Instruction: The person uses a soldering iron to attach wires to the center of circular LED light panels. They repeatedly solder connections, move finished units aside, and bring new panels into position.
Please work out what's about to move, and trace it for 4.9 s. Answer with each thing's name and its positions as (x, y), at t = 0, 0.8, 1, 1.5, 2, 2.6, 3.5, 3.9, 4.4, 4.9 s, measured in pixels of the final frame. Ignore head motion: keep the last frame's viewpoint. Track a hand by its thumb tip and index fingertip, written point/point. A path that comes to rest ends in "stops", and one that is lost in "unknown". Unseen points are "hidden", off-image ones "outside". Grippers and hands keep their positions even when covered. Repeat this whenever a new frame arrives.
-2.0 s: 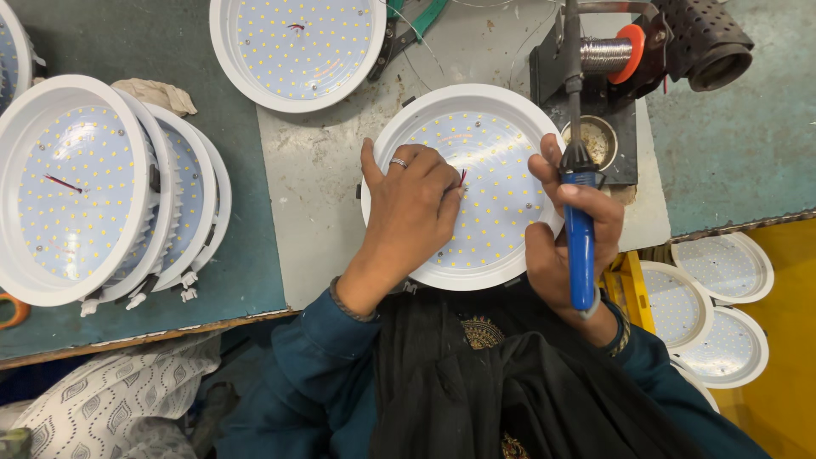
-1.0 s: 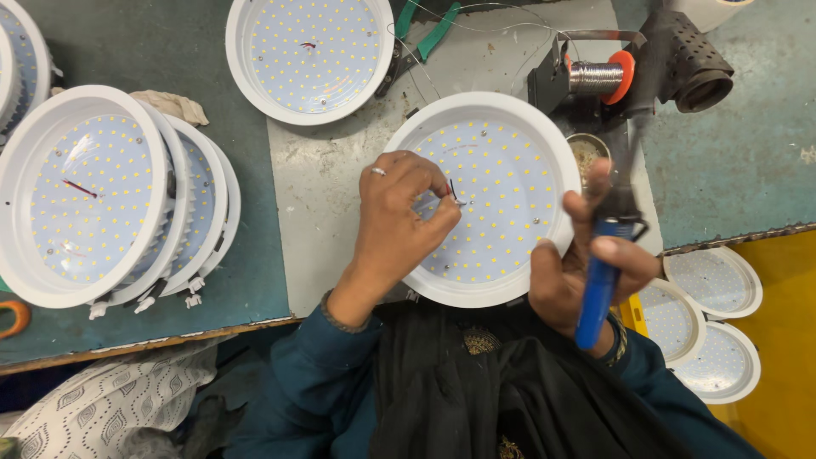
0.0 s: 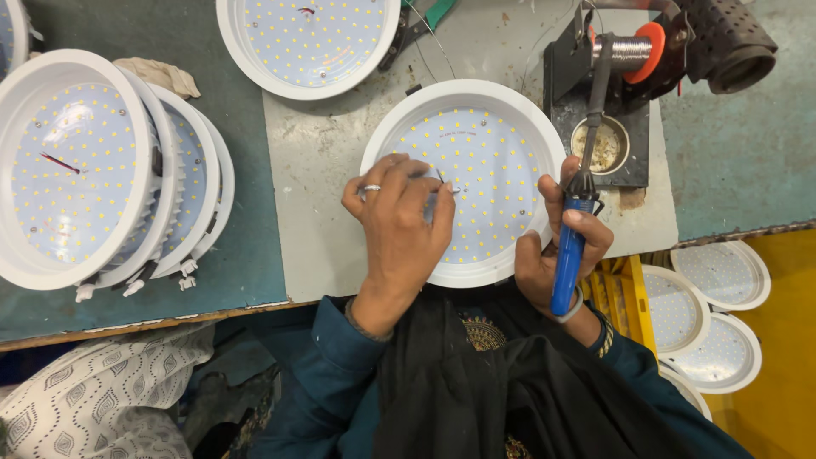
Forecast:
blue-handled soldering iron: (581, 191) (581, 190) (592, 197) (639, 213) (599, 198) (616, 195) (661, 142) (610, 163) (590, 115) (603, 113)
round white LED light panel: (463, 184) (465, 181) (464, 175) (464, 175) (464, 175) (464, 175) (461, 165) (470, 176) stops
left hand: (448, 188)/(440, 187) (458, 202)/(452, 200) (454, 198)/(449, 197) (451, 185)/(451, 190) (452, 186)/(450, 190) (459, 191)/(457, 187) (375, 203)/(356, 148) (447, 214)/(443, 197) (471, 189)/(472, 184) (465, 187)/(467, 180)
right hand: (537, 233)/(564, 216) (538, 229)/(564, 216) (545, 229)/(582, 220) (668, 227)/(675, 198) (596, 193)/(594, 181) (609, 184)/(608, 170) (569, 162)/(632, 146) (531, 221)/(592, 180) (547, 195)/(575, 138) (558, 186)/(587, 142)

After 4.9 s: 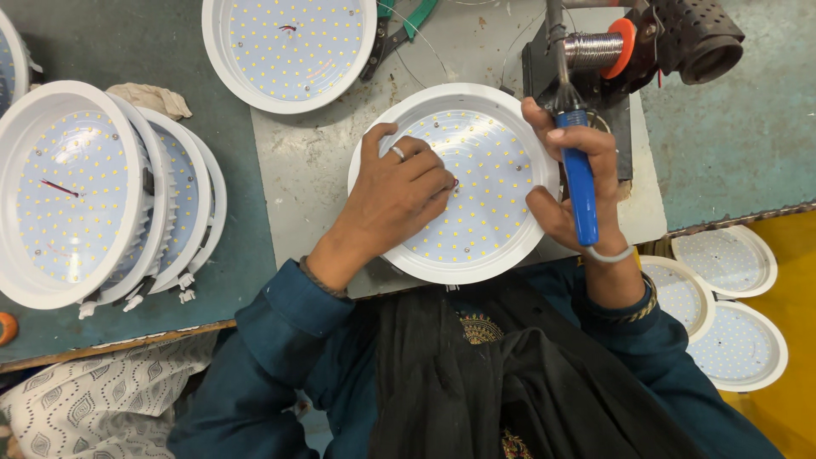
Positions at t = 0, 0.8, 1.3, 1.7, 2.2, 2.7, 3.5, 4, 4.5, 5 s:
blue-handled soldering iron: (570, 115) (558, 116) (574, 128) (638, 173) (590, 204) (588, 199) (589, 196) (593, 193) (582, 194) (595, 193)
left hand: (447, 193)/(448, 186) (450, 202)/(451, 196) (446, 196)/(441, 193) (438, 194)/(434, 192) (440, 190)/(437, 193) stops
right hand: (535, 186)/(555, 143) (535, 185)/(546, 140) (531, 181)/(564, 141) (665, 221)/(688, 173) (585, 197)/(579, 189) (577, 196)/(574, 183) (587, 189)/(581, 185) (596, 187)/(586, 182) (580, 186)/(574, 182) (600, 185)/(590, 181)

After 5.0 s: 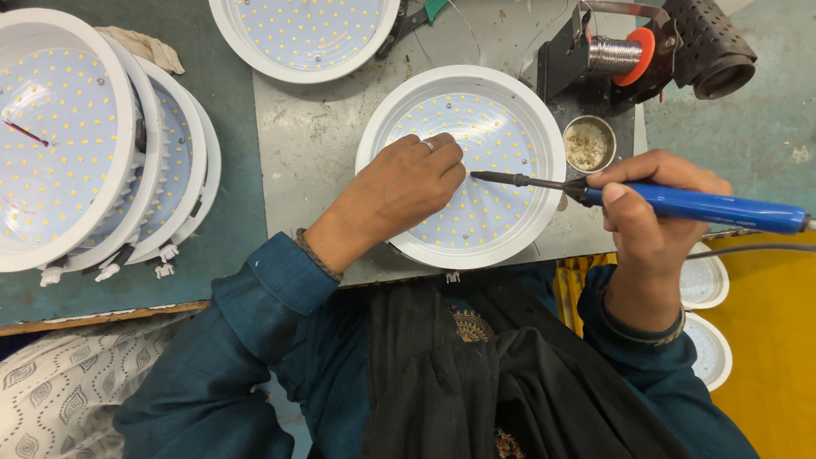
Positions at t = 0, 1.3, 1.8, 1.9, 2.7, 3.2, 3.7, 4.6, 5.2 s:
blue-handled soldering iron: (609, 196) (617, 206) (594, 202) (591, 203) (631, 202) (699, 206) (650, 111) (527, 177) (500, 178)
round white LED light panel: (460, 167) (460, 167) (460, 167) (460, 167) (460, 167) (455, 178) (389, 70) outside outside
left hand: (442, 179)/(439, 178) (442, 180)/(436, 185) (442, 179)/(438, 183) (442, 179)/(439, 182) (441, 181)/(439, 183) (391, 125)/(365, 95) (283, 23)/outside (419, 190)/(417, 175) (431, 187)/(423, 182)
right hand: (618, 189)/(604, 184) (613, 199)/(610, 183) (584, 197)/(580, 187) (579, 197)/(577, 188) (641, 197)/(629, 185) (751, 227)/(724, 211) (706, 234)/(686, 241) (503, 226)/(514, 188) (490, 231)/(486, 195)

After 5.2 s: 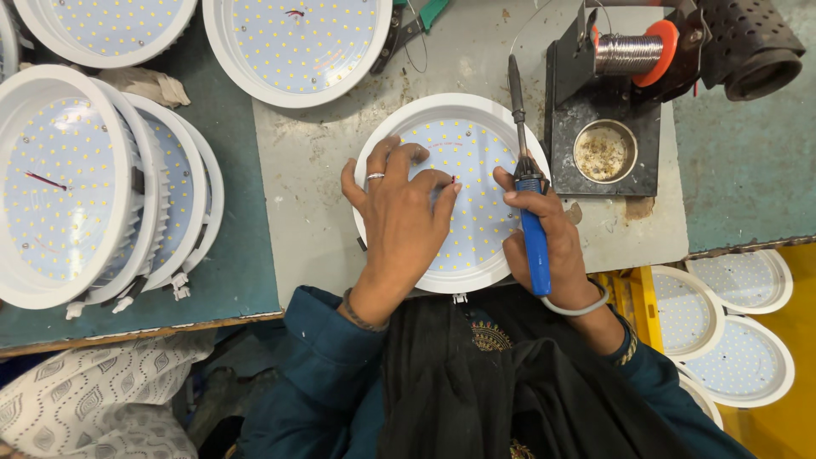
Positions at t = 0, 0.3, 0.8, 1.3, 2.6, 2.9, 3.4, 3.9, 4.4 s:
blue-handled soldering iron: (528, 179) (528, 178) (527, 178) (525, 177) (731, 311) (705, 320) (694, 302) (682, 263) (601, 229)
left hand: (453, 190)/(446, 185) (453, 194)/(446, 193) (456, 207)/(455, 201) (446, 206)/(443, 200) (447, 208)/(441, 206) (449, 208)/(440, 208) (447, 209)/(440, 206) (450, 215)/(444, 211) (448, 215)/(442, 206)
right hand: (518, 233)/(511, 199) (518, 233)/(512, 197) (518, 230)/(511, 195) (516, 231)/(512, 197) (762, 316)/(749, 305) (713, 318)/(708, 304) (706, 301)/(701, 287) (708, 259)/(695, 244) (613, 222)/(609, 214)

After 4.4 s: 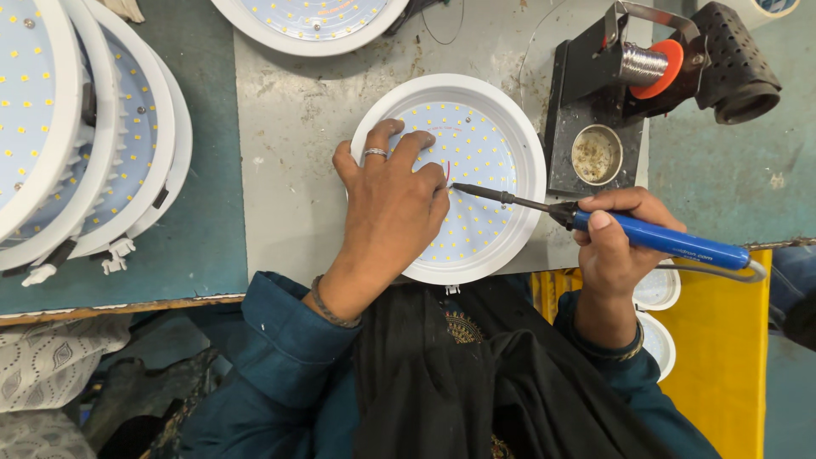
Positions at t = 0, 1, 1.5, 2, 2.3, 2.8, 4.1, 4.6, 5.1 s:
blue-handled soldering iron: (587, 219) (583, 219) (606, 223) (630, 215) (640, 208) (514, 153) (528, 220) (531, 214) (535, 215)
round white LED light panel: (446, 179) (446, 179) (446, 179) (446, 179) (409, 190) (425, 180) (412, 196) stops
left hand: (442, 192)/(436, 181) (443, 190)/(438, 181) (441, 190)/(438, 180) (447, 314)/(424, 241) (364, 217)/(342, 206) (439, 118)/(446, 105) (426, 206)/(413, 206) (414, 215)/(405, 218) (415, 212)/(402, 213)
right hand: (601, 213)/(593, 207) (595, 215)/(588, 207) (623, 221)/(614, 209) (663, 217)/(645, 205) (671, 227)/(659, 195) (496, 213)/(500, 172) (502, 254)/(521, 234) (500, 249)/(520, 228) (502, 254)/(524, 235)

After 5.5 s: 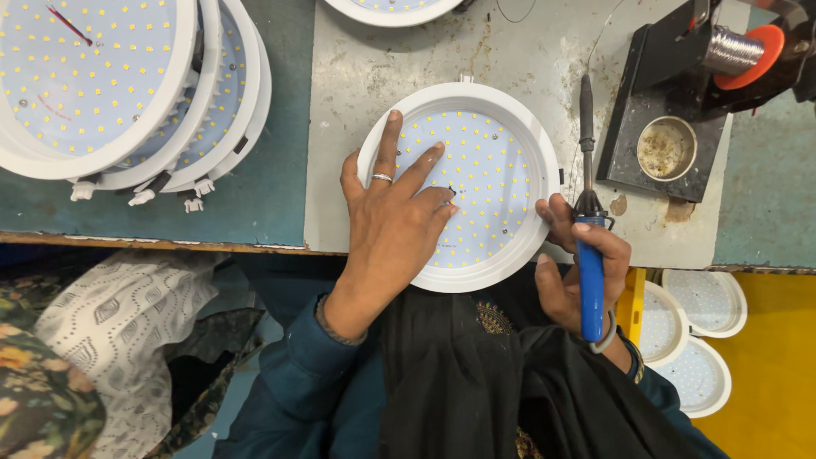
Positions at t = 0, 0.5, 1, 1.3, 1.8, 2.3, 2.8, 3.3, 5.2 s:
blue-handled soldering iron: (589, 214) (591, 211) (616, 225) (601, 234) (588, 227) (589, 228) (597, 228) (579, 231) (713, 256)
left hand: (454, 211)/(448, 200) (445, 198)/(438, 200) (443, 196)/(433, 201) stops
right hand: (541, 255)/(580, 230) (543, 254)/(582, 225) (638, 269)/(646, 213) (625, 232)/(613, 222) (601, 220)/(590, 213) (604, 219)/(593, 209) (615, 221)/(602, 214) (591, 224)/(580, 217) (758, 270)/(734, 251)

